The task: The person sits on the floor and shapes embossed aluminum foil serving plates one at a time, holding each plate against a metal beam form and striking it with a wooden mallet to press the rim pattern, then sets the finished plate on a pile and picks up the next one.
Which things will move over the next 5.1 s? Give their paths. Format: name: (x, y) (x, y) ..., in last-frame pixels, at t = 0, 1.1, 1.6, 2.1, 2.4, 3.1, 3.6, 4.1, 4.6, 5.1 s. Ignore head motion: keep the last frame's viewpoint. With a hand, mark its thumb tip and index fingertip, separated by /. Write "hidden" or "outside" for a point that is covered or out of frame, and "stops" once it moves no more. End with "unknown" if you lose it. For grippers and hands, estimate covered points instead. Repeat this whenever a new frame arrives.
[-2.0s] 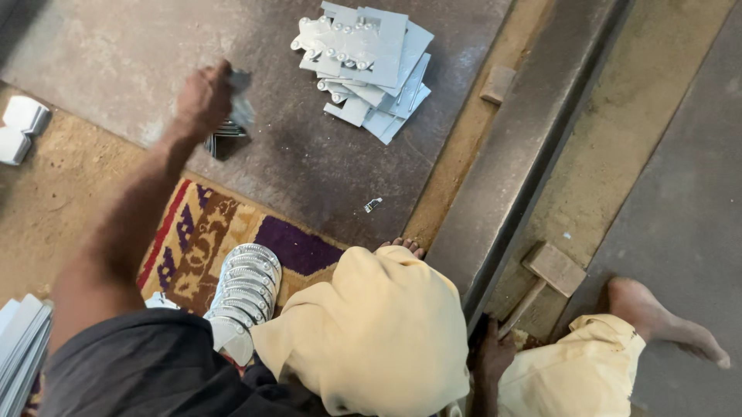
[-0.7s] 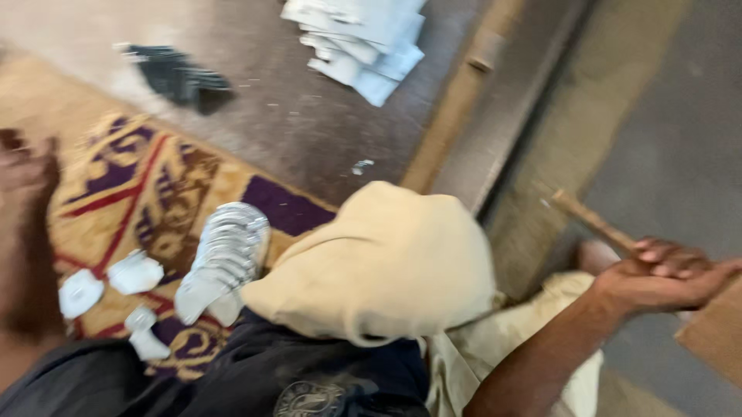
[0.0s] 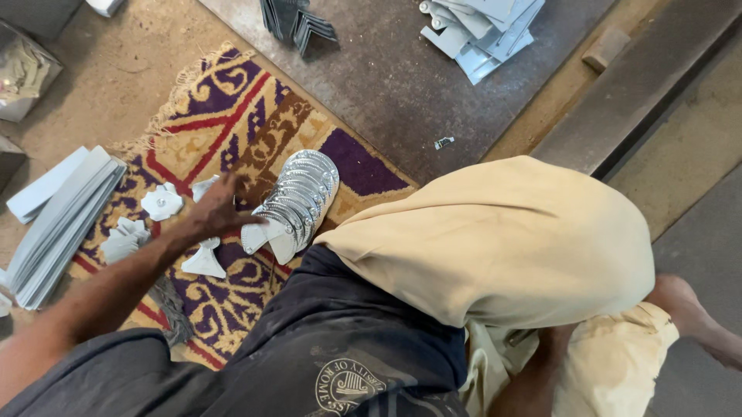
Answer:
wooden mallet: hidden hidden hidden (627, 274) (614, 263) hidden hidden (632, 272) hidden hidden
notched embossed metal plates: (269, 235) (280, 235) (277, 234) (338, 159) (414, 113) (434, 106) stops
notched embossed metal plates: hidden hidden hidden hidden hidden (300, 211) (290, 222) (401, 123) (407, 119) (407, 119)
left hand: (264, 222)/(247, 179) (281, 251)/(261, 203) (280, 250)/(252, 213) (333, 151)/(326, 146) (413, 104)/(401, 90) (312, 157)/(299, 118) (285, 233)/(265, 209) (389, 115)/(379, 111) (311, 178)/(294, 147) (286, 230)/(266, 212)
right hand: (572, 271)/(561, 284) (564, 270)/(557, 283) (565, 270)/(559, 283) (551, 277)/(547, 289) (545, 287)/(542, 299) (537, 296)/(535, 307) (535, 284)/(535, 294) (535, 281)/(535, 291) (540, 279)/(542, 289) (534, 278)/(537, 287)

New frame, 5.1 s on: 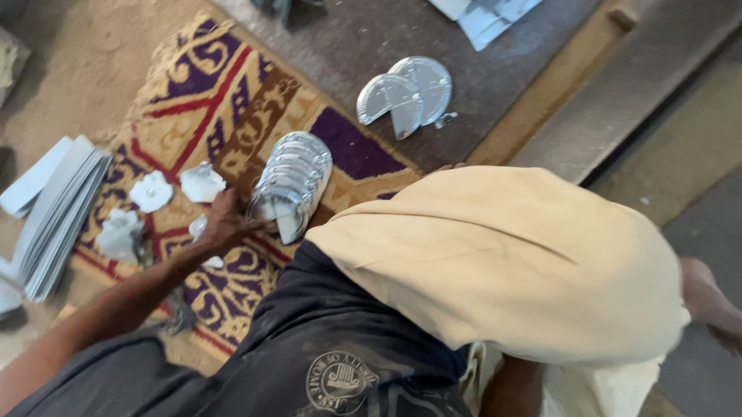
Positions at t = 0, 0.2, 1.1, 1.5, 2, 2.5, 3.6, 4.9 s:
wooden mallet: hidden hidden hidden hidden (632, 249) (640, 233) stops
notched embossed metal plates: (276, 210) (294, 181) (375, 108) stops
notched embossed metal plates: hidden hidden (282, 195) (283, 196) (284, 193) (436, 94) (567, 85) (573, 96)
left hand: (266, 222)/(243, 204) (272, 174)/(260, 176) (280, 206)/(245, 190) (278, 206)/(248, 191) (276, 205)/(251, 192) (421, 82)/(420, 62) (553, 98)/(564, 72) (549, 23)/(547, 11)
right hand: (528, 262)/(531, 271) (530, 264)/(533, 273) (527, 268)/(531, 276) (532, 263)/(537, 270) (534, 267)/(540, 274) (609, 208)/(623, 209) (531, 116)/(587, 65) (534, 109)/(611, 76)

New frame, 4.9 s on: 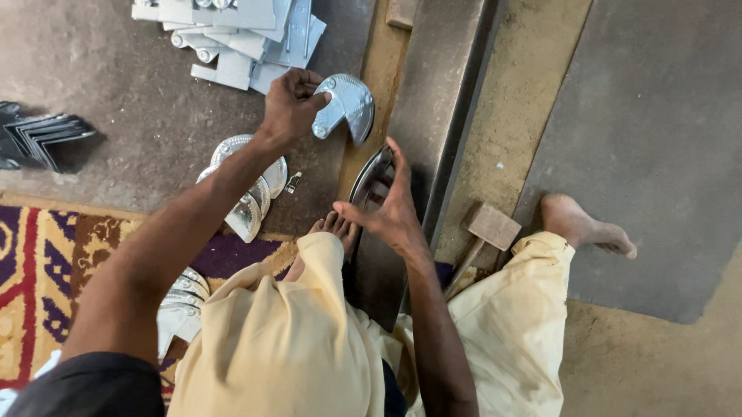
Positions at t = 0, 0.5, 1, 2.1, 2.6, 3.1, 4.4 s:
wooden mallet: (487, 234) (487, 234) (494, 238) (648, 163) (541, 144) outside (525, 195)
notched embossed metal plates: (370, 176) (424, 199) (458, 113) (456, 115) (456, 114) (455, 115) (449, 134)
left hand: (329, 96)/(323, 85) (391, 174)/(392, 145) (452, 104)/(441, 75) (438, 106)/(430, 117) (438, 109)/(428, 120) (437, 107)/(426, 119) (438, 121)/(424, 129)
right hand: (340, 209)/(394, 140) (368, 221)/(460, 172) (464, 259)/(484, 264) (537, 268)/(509, 266) (494, 233)/(473, 252) (566, 236)/(537, 231) (498, 250)/(476, 271)

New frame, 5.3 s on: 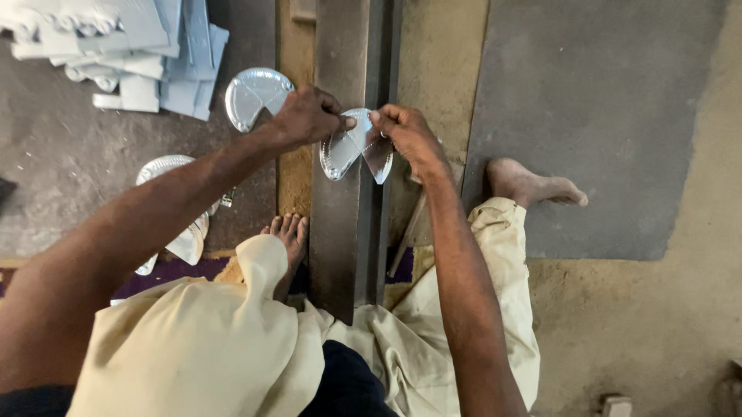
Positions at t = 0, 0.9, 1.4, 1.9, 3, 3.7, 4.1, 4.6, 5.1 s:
wooden mallet: (413, 220) (432, 178) (427, 180) (589, 154) (438, 120) (570, 307) (419, 158) (493, 124) (418, 101)
notched embossed metal plates: (357, 141) (355, 125) (354, 128) (355, 129) (351, 126) (340, 68) (356, 85) stops
left hand: (351, 123)/(339, 121) (346, 106)/(332, 111) (344, 114)/(337, 114) (348, 115)/(334, 117) (349, 113)/(333, 107) (348, 88)/(340, 79) (345, 90)/(337, 102) (346, 96)/(334, 108) (349, 94)/(338, 106)
right hand: (371, 113)/(370, 127) (405, 222)/(416, 226) (401, 229)/(411, 233) (496, 241)/(465, 246) (405, 207)/(397, 234) (518, 240)/(487, 255) (386, 224)/(379, 243) (455, 214)/(428, 218) (400, 192)/(389, 219)

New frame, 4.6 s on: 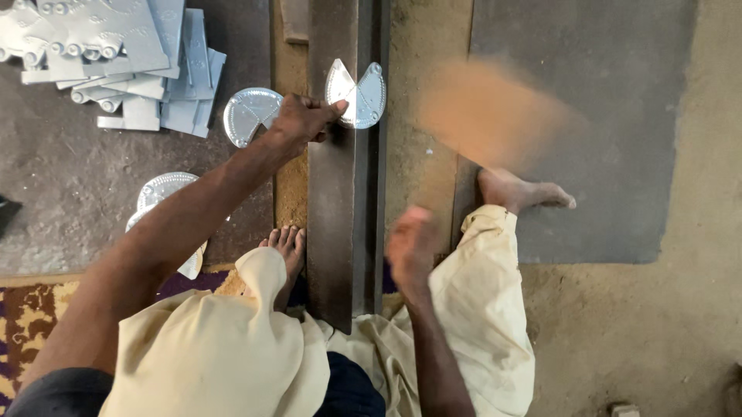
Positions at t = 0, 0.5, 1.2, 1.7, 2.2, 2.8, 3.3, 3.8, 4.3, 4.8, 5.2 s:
wooden mallet: (485, 127) (413, 111) (428, 188) stops
notched embossed metal plates: (174, 249) (174, 249) (174, 249) (164, 235) (224, 225) (314, 209) (324, 197) (318, 198) (324, 203) (353, 111) (354, 110)
notched embossed metal plates: (355, 97) (354, 95) (45, 146) (48, 154) stops
left hand: (343, 108)/(332, 120) (345, 106)/(335, 118) (76, 179)/(63, 157) (157, 261)/(113, 237) (320, 233)/(304, 187) (301, 245)/(316, 176) (302, 241)/(316, 175) (227, 139)/(227, 137) (276, 188)/(287, 170) (328, 112)/(322, 116) (336, 106)/(330, 123)
right hand: (452, 215)/(427, 221) (398, 198)/(388, 226) (400, 249)/(400, 267) (416, 235)/(420, 236) (269, 252)/(297, 183) (295, 259)/(329, 160) (292, 260)/(331, 153) (281, 244)/(331, 156) (297, 242)/(367, 176) (401, 237)/(414, 237) (401, 252)/(411, 256)

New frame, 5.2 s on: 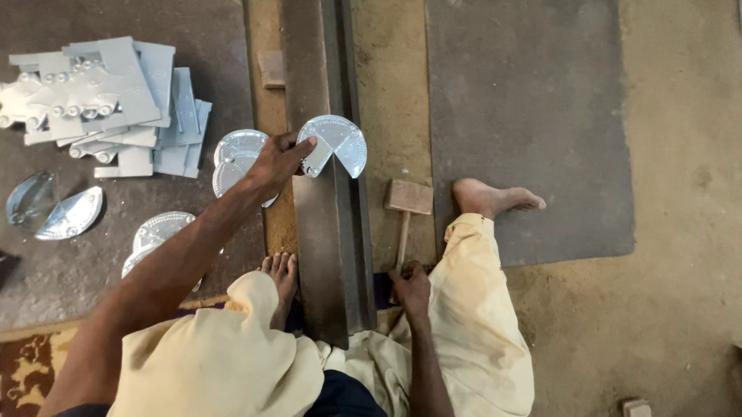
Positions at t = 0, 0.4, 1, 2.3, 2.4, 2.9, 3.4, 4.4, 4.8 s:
wooden mallet: (408, 206) (424, 182) (355, 143) (368, 133) (424, 103) (420, 164) (393, 278) (393, 278) (411, 208)
notched embossed metal plates: (333, 141) (332, 143) (323, 143) (330, 146) (328, 151) (332, 162) (335, 181) (330, 175) (328, 164)
left hand: (316, 139)/(312, 154) (313, 139)/(312, 154) (313, 140)/(312, 154) (314, 142)/(315, 145) (314, 148)/(315, 149) (316, 157)/(313, 163) (325, 171)/(314, 174) (322, 166)/(316, 174) (321, 155)/(312, 163)
right hand: (392, 269)/(401, 272) (402, 244)/(398, 267) (373, 223)/(378, 225) (375, 215)/(373, 238) (402, 216)/(394, 246) (411, 234)/(399, 260) (390, 193)/(392, 191) (391, 220)/(405, 227) (406, 244)/(399, 258)

